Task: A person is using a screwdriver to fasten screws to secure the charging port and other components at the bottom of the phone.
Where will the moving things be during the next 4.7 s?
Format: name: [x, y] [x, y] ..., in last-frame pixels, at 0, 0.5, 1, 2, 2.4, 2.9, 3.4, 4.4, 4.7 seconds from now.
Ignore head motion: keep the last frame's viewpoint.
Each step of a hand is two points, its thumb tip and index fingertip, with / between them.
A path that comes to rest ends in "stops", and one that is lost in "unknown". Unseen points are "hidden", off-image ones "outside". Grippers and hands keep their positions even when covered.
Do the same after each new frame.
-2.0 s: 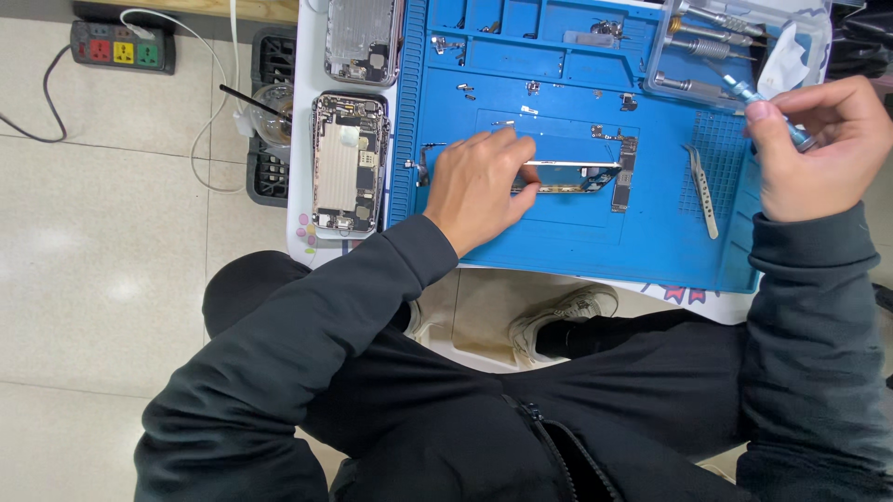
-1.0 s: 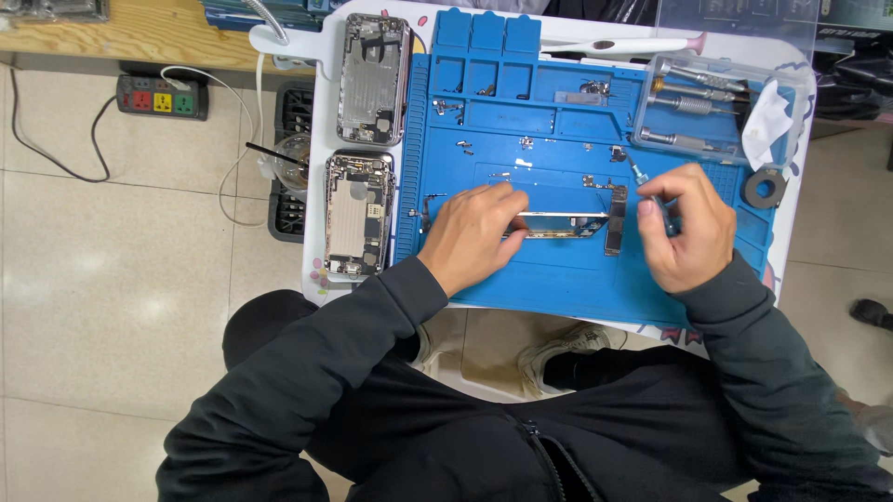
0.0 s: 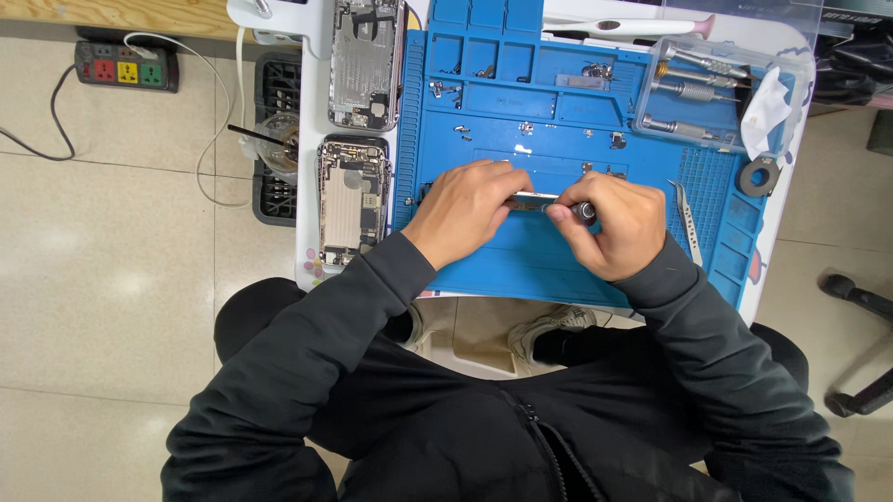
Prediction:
right hand: [553, 200]/[561, 207] [546, 204]/[553, 210] [546, 205]/[554, 209] [548, 193]/[549, 188] [551, 206]/[541, 191] [539, 194]/[535, 190] [546, 195]/[549, 186] [546, 203]/[540, 200] [533, 200]/[552, 192]

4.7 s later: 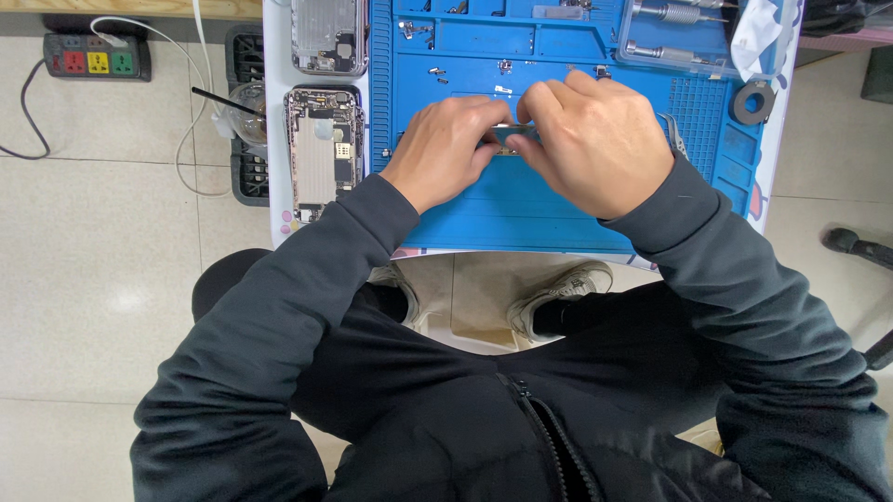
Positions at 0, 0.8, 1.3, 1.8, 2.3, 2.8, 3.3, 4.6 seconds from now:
right hand: [516, 133]/[536, 119] [516, 119]/[519, 112] [522, 111]/[519, 111] [516, 120]/[511, 106] [521, 119]/[512, 107] [514, 123]/[512, 105] [518, 121]/[511, 104] [510, 115]/[523, 121]

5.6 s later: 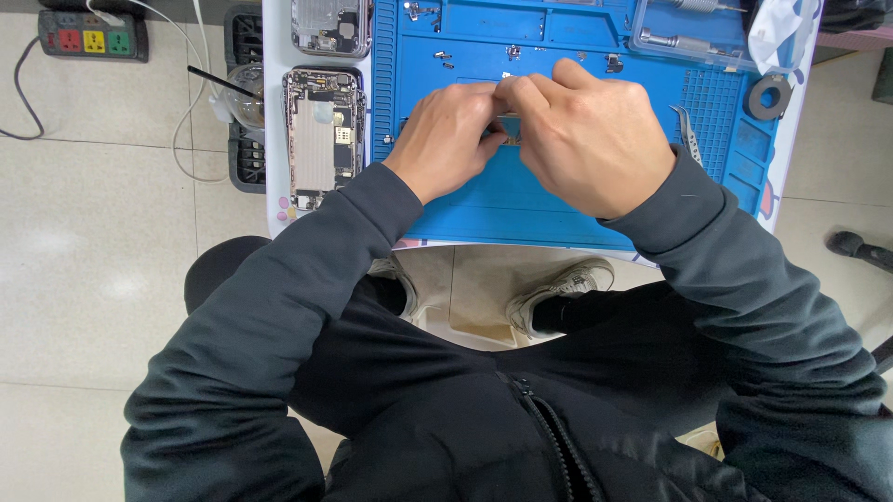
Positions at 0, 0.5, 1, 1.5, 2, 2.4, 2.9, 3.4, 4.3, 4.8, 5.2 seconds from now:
silver phone housing: [511, 130] [512, 129] [511, 129] [513, 129] [544, 130] stops
blue precision screwdriver: hidden hidden hidden hidden [707, 72] [809, 103] [823, 125] [777, 144] [767, 162] stops
left hand: [493, 132]/[498, 128] [496, 131]/[508, 122] [494, 130]/[505, 124] [495, 130]/[509, 120] [514, 134]/[509, 125] stops
right hand: [528, 110]/[513, 100] [533, 107]/[525, 101] [530, 109]/[518, 96] [521, 116]/[527, 96] [705, 80]/[701, 29] [800, 103]/[804, 87] [798, 136]/[828, 133] [772, 159]/[783, 162] [757, 159]/[772, 151] [751, 173]/[766, 164] [751, 158]/[777, 151]

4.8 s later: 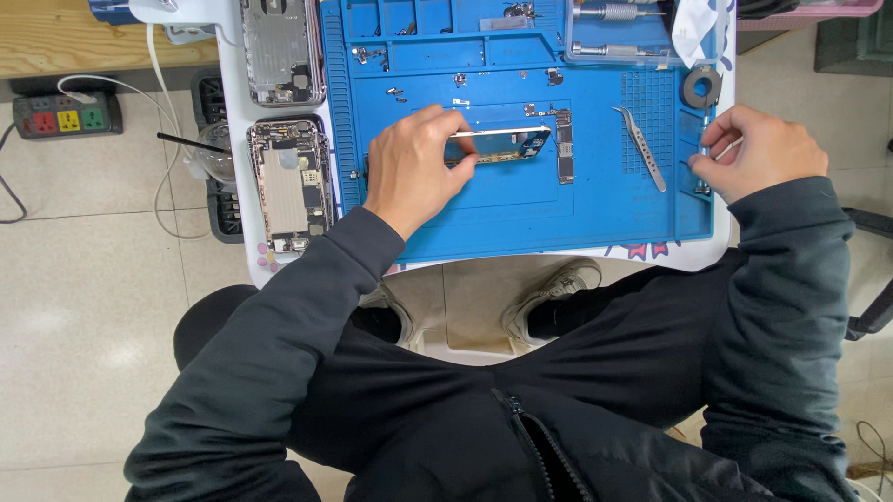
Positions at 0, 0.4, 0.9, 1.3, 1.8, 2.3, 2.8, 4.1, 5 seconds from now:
silver phone housing: [491, 145] [491, 145] [493, 149] [512, 173] [526, 193] [523, 189] [523, 187] [520, 182] [523, 159]
left hand: [462, 151]/[464, 155] [466, 152]/[466, 154] [469, 151]/[467, 155] [496, 190]/[497, 169] [518, 215]/[520, 177] [514, 202]/[516, 161] [510, 205]/[516, 164] [509, 189]/[508, 129] [482, 149]/[485, 146]
right hand: [696, 161]/[709, 151] [694, 147]/[716, 138] [599, 149]/[602, 138] [552, 147]/[541, 127] [558, 150]/[550, 147] [564, 159]/[547, 146] [555, 169]/[546, 148] [564, 171]/[544, 146] [569, 151]/[558, 126]

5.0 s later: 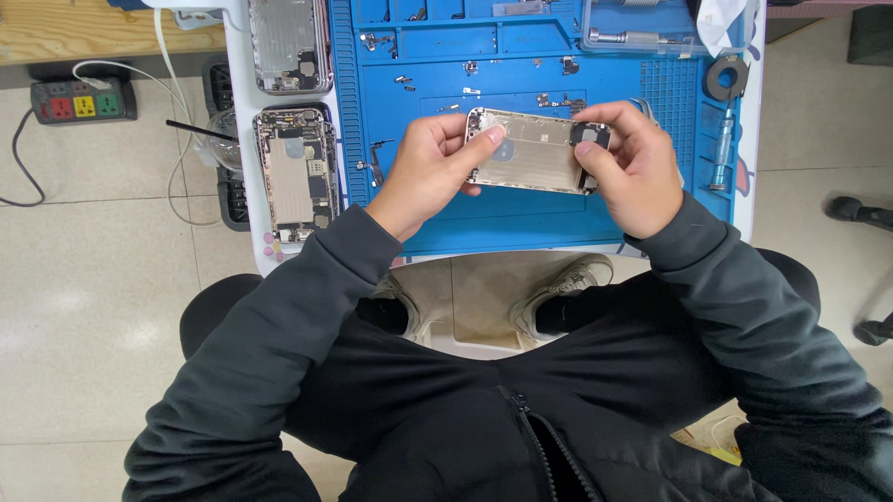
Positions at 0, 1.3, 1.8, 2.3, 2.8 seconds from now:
left hand: [493, 141]/[496, 138] [502, 143]/[502, 144] [508, 151]/[505, 156] [506, 143]/[505, 145] [505, 144]/[496, 159]
right hand: [584, 144]/[574, 118] [587, 146]/[580, 125] [584, 151]/[575, 128] [579, 156]/[572, 135] [586, 151]/[577, 128]

